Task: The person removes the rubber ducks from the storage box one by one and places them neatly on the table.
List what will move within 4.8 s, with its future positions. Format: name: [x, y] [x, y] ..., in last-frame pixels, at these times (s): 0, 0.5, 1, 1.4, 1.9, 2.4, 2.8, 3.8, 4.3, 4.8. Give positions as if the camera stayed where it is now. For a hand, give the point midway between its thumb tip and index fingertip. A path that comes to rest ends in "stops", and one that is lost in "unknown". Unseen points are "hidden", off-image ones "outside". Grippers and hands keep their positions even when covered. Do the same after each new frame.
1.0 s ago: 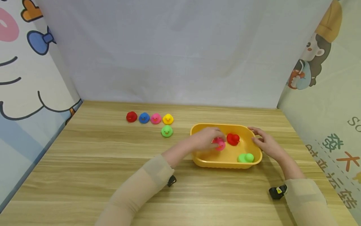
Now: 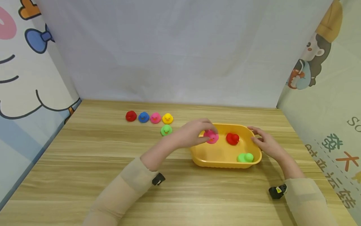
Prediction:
pink rubber duck: [211, 136] [204, 132] [193, 127] [181, 121] [166, 119] [158, 119] [156, 121] [154, 127] stops
left hand: [210, 136] [201, 133] [190, 128] [178, 124] [164, 122] [157, 121] [155, 122] [154, 126] stops

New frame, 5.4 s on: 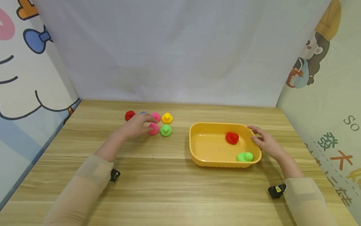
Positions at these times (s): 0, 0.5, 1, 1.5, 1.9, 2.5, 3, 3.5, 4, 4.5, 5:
left hand: [154, 125] [159, 124] [167, 124] [179, 122] [188, 121] [208, 123] [222, 131] [232, 141] [239, 146] [242, 152] [243, 154]

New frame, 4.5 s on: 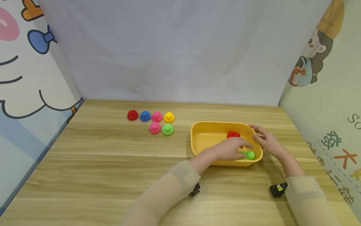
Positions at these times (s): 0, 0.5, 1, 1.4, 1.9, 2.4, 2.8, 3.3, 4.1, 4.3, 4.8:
green rubber duck: [247, 155] [247, 155] [246, 156] [242, 155] [237, 154] [231, 152] [227, 150] [222, 145] [213, 136] [211, 134] [204, 127]
left hand: [244, 151] [245, 153] [243, 154] [240, 154] [236, 150] [229, 148] [226, 149] [219, 145] [212, 136] [210, 134] [203, 128]

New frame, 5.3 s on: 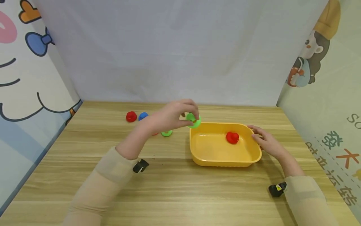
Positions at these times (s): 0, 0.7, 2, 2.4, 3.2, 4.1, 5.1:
green rubber duck: [193, 120] [178, 110] [148, 117] [145, 118] [141, 123] [141, 128] [142, 128]
left hand: [192, 123] [176, 115] [149, 118] [146, 120] [142, 123] [143, 127] [144, 122]

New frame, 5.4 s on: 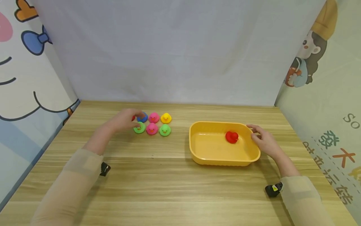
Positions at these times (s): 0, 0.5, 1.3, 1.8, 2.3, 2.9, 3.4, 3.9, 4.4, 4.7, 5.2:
left hand: [144, 121] [150, 118] [167, 111] [183, 113] [199, 117] [213, 124] [219, 130] [224, 133] [228, 137] stops

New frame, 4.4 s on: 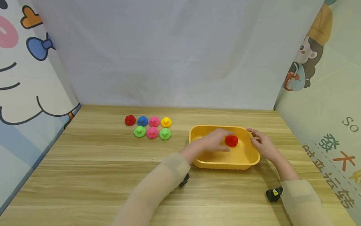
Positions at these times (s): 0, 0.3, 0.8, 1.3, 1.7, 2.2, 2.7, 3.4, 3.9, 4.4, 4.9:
red rubber duck: [231, 141] [231, 141] [231, 141] [229, 144] [226, 147] [223, 149] [219, 148] [216, 144] [212, 140] [204, 133] [196, 126]
left hand: [227, 140] [228, 142] [229, 141] [228, 143] [225, 146] [222, 148] [218, 146] [216, 143] [212, 138] [204, 132] [194, 126]

